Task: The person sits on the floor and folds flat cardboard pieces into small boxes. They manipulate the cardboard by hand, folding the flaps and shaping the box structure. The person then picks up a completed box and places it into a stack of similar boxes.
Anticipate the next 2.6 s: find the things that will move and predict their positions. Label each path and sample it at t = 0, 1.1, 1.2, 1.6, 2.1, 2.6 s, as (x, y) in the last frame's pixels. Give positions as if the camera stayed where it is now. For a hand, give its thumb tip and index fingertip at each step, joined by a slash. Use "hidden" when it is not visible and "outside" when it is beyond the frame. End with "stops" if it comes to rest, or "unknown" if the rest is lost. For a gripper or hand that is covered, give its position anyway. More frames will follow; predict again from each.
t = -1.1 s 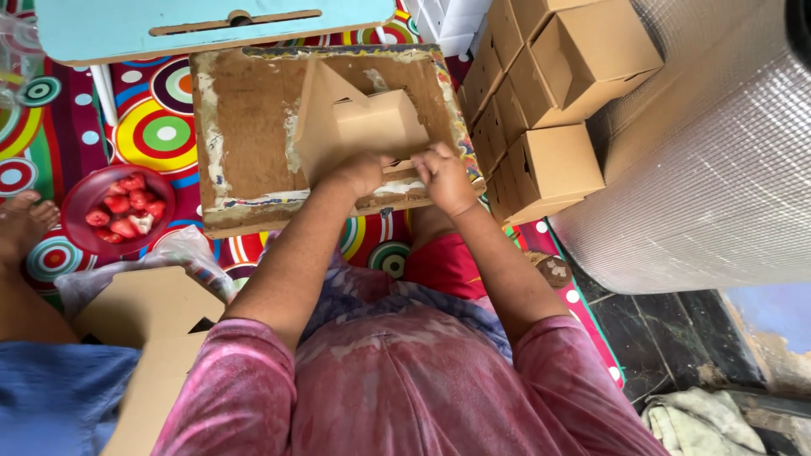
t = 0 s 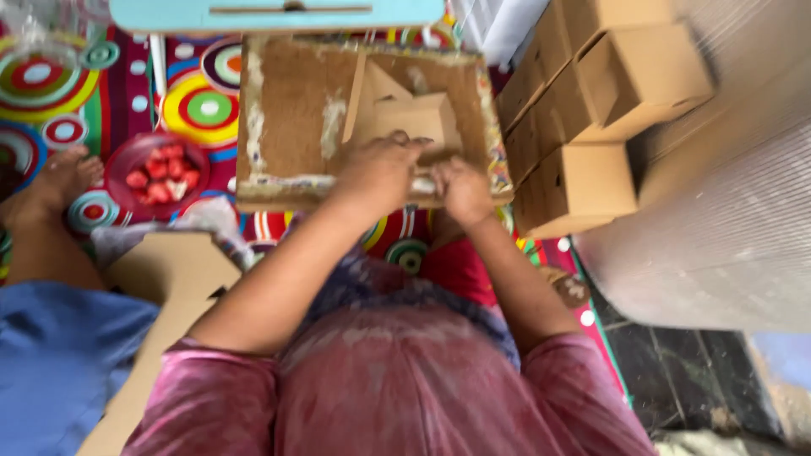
partly folded brown cardboard box: (395, 123) (382, 134) (371, 129) (365, 125) (370, 126) (385, 126)
left hand: (409, 165)/(415, 148) (368, 195)/(363, 181) (370, 194)/(360, 183) (375, 176)/(360, 175) (374, 174)/(365, 167) (363, 183)/(356, 162)
right hand: (434, 182)/(439, 185) (414, 184)/(421, 189) (408, 184)/(414, 190) (397, 185)/(406, 190) (394, 184)/(400, 184) (384, 170)/(395, 170)

